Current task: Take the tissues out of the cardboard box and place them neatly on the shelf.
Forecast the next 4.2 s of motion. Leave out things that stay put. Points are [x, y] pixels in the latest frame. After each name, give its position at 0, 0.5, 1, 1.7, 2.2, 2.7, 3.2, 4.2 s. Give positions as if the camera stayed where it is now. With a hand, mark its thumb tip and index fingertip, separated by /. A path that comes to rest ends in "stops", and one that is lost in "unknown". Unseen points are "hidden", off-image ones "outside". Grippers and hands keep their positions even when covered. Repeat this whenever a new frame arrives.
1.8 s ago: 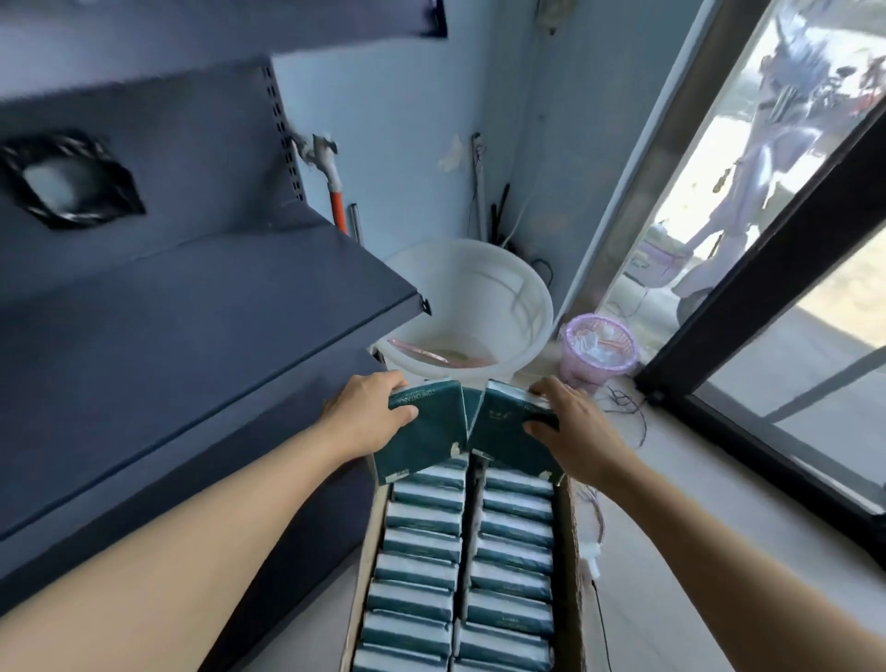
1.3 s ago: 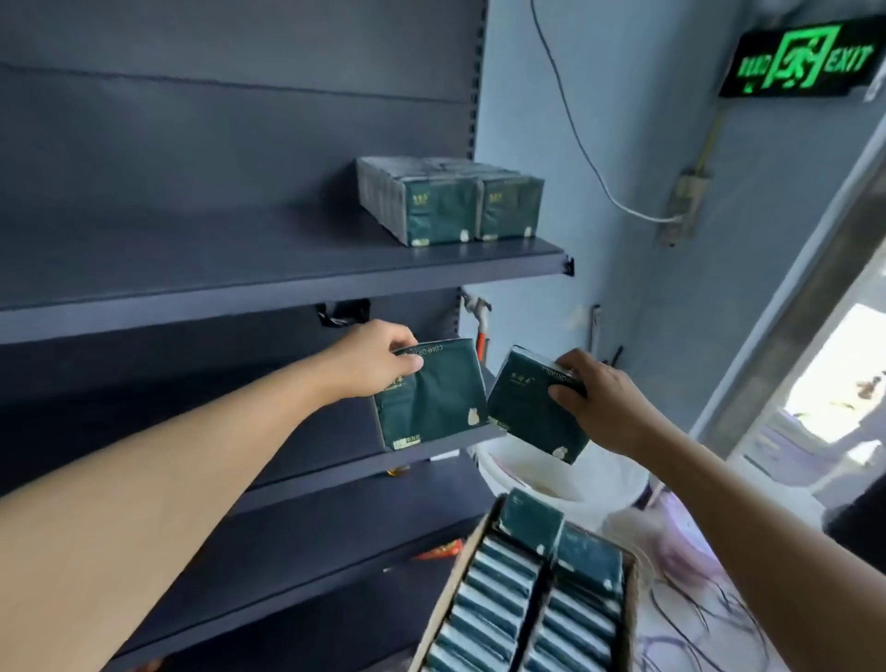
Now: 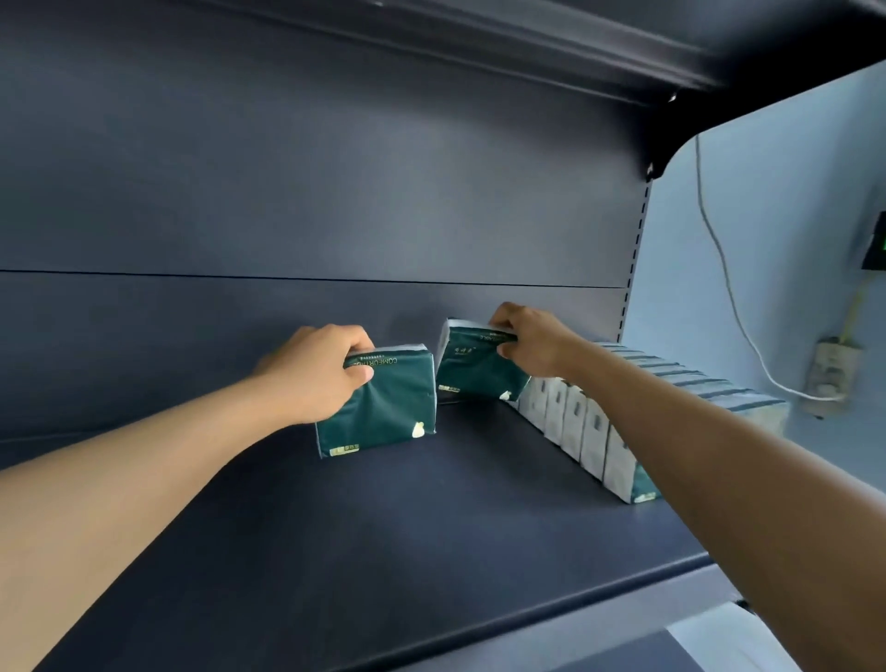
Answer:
green tissue pack: [378, 402] [390, 389] [404, 389] [481, 383] stops
green tissue pack: [480, 362] [470, 377] [472, 377] [479, 346] [479, 346] [479, 346] hidden hidden
left hand: [367, 363]/[373, 366] [377, 359]/[383, 360] [390, 360]/[396, 361] [466, 380]/[465, 343] [458, 383]/[453, 350] [474, 348]/[459, 317] [604, 506]/[593, 473] outside
right hand: [503, 342]/[493, 328] [491, 353]/[478, 346] [491, 357]/[492, 330] [557, 337]/[555, 310] [559, 350]/[561, 322] [579, 332]/[578, 300] [773, 527]/[767, 494] outside

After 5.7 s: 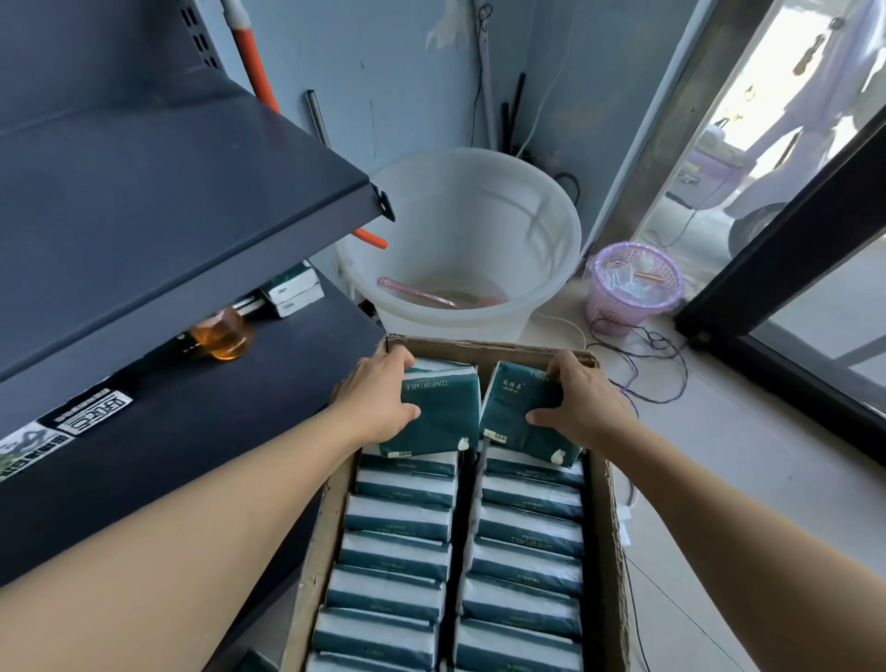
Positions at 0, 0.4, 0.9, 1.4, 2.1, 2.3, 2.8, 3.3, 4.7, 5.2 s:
green tissue pack: [431, 412] [392, 400] hidden hidden hidden hidden hidden hidden hidden hidden
green tissue pack: [530, 414] [548, 372] hidden hidden hidden hidden hidden hidden hidden hidden
left hand: [419, 402]/[413, 362] [363, 377]/[363, 354] unknown
right hand: [527, 413]/[551, 373] [563, 340]/[574, 316] unknown

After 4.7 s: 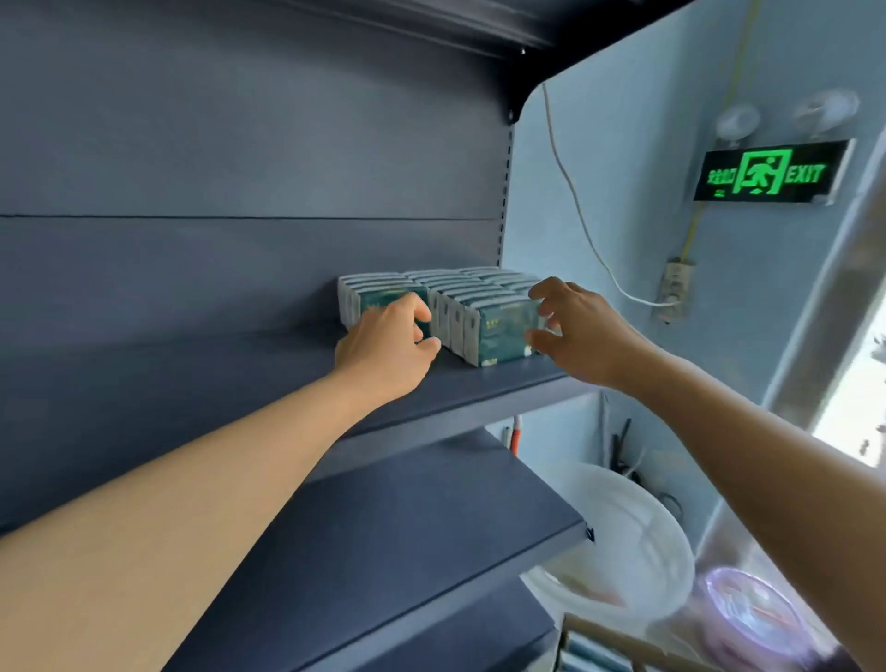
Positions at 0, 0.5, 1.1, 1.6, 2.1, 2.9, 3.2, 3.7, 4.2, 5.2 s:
green tissue pack: hidden outside outside outside outside outside [486, 588] [292, 429] [284, 341] [346, 326]
green tissue pack: hidden outside outside outside outside outside [669, 600] [498, 420] [405, 304] [406, 314]
left hand: [434, 332]/[429, 313] [564, 643]/[560, 629] outside outside outside [547, 647]/[547, 652] [466, 531]/[460, 538] [280, 371]/[278, 377] [274, 308]/[271, 312] [330, 301]/[334, 303]
right hand: [523, 329]/[528, 292] [650, 666]/[648, 614] outside outside outside outside/[713, 651] [665, 544]/[657, 520] [507, 379]/[514, 367] [405, 287]/[408, 273] [414, 294]/[406, 261]

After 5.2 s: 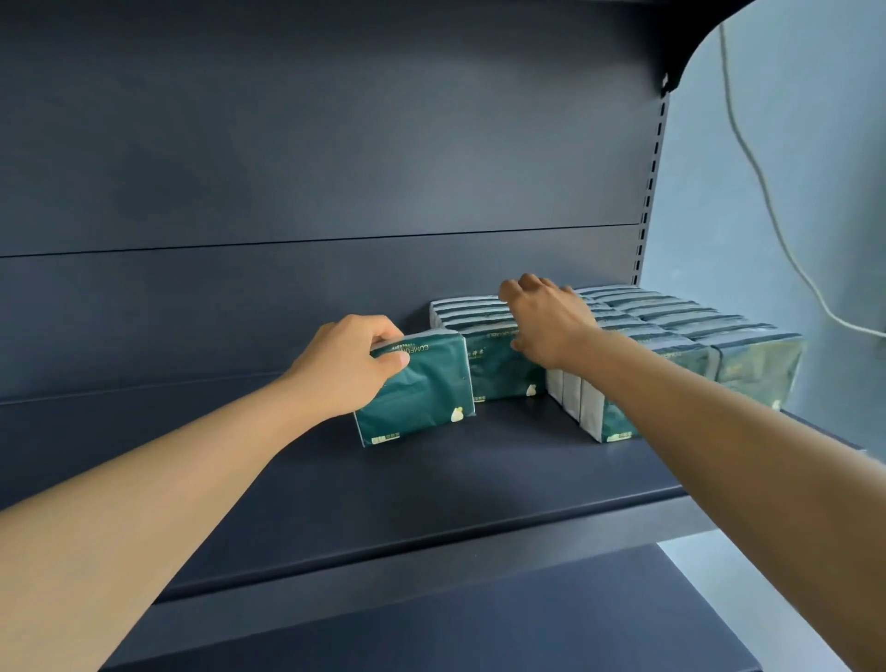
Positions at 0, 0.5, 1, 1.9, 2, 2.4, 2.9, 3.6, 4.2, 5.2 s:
green tissue pack: [415, 387] [509, 374] [508, 371] [508, 399] [508, 399] [508, 399] [508, 399] [508, 399] [508, 399] hidden
green tissue pack: outside outside outside outside outside outside outside outside outside [356, 429]
green tissue pack: outside outside outside outside outside outside outside outside outside [523, 393]
left hand: [401, 350]/[407, 352] [498, 338]/[493, 320] [489, 378]/[481, 326] [551, 602]/[547, 551] outside outside outside outside outside [326, 382]/[331, 392]
right hand: [515, 335]/[507, 291] [587, 291]/[575, 268] [588, 300]/[585, 274] outside/[802, 611] outside outside outside outside outside [530, 368]/[532, 334]

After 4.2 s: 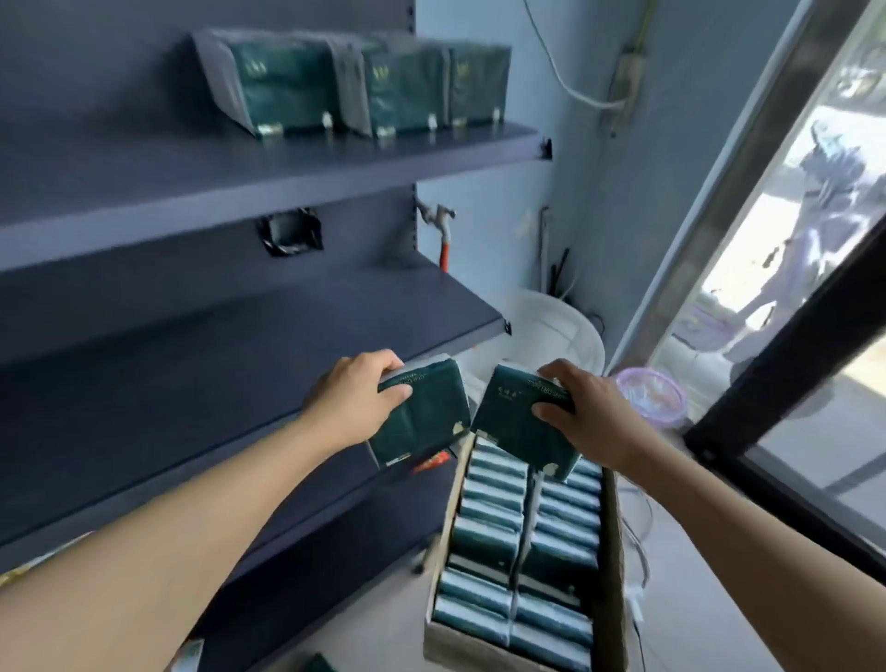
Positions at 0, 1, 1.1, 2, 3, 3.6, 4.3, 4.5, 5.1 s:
green tissue pack: [419, 412] [130, 81] [141, 81] [290, 92] [329, 109] [323, 116] stops
green tissue pack: [526, 420] [299, 73] [299, 82] [343, 64] hidden hidden hidden hidden hidden
left hand: [406, 382]/[408, 379] [83, 23]/[93, 32] [99, 26]/[105, 31] [263, 39]/[267, 41] [301, 77]/[285, 17] [381, 144]/[371, 103] [530, 480]/[527, 465] [527, 512]/[524, 500] [475, 552]/[488, 526]
right hand: [535, 402]/[537, 373] [300, 49]/[298, 19] [297, 62]/[291, 35] [362, 5]/outside [391, 52]/[385, 13] [483, 164]/[486, 116] [606, 509]/[606, 481] [599, 539]/[596, 514] [562, 561]/[563, 534]

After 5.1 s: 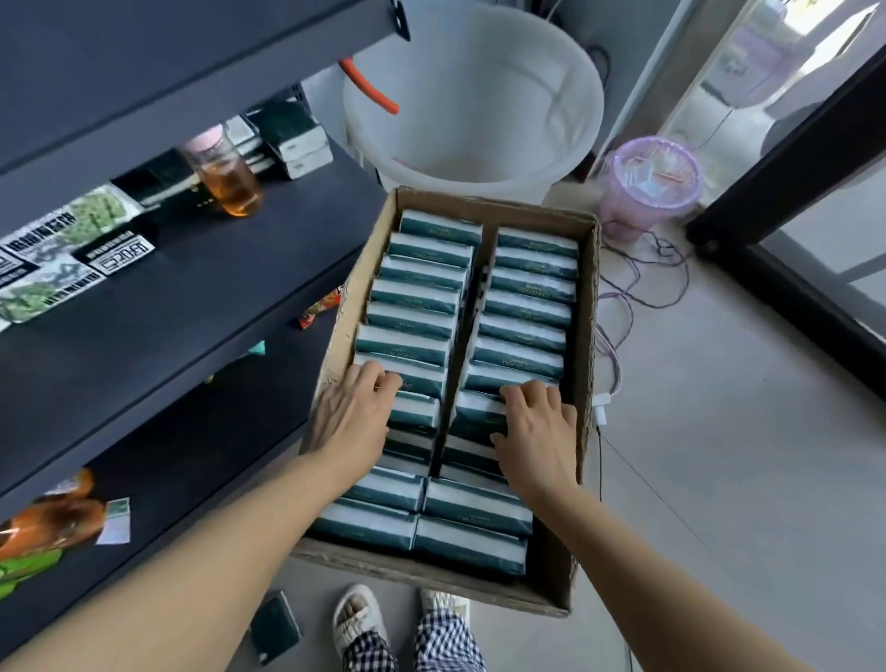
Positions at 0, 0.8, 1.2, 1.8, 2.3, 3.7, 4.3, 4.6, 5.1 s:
green tissue pack: [408, 410] [278, 318] hidden hidden hidden hidden hidden hidden hidden
green tissue pack: [482, 414] [487, 309] hidden hidden hidden hidden hidden hidden hidden
left hand: [375, 422]/[393, 385] [233, 266]/[236, 242] unknown
right hand: [500, 422]/[505, 386] [499, 259]/[518, 203] unknown

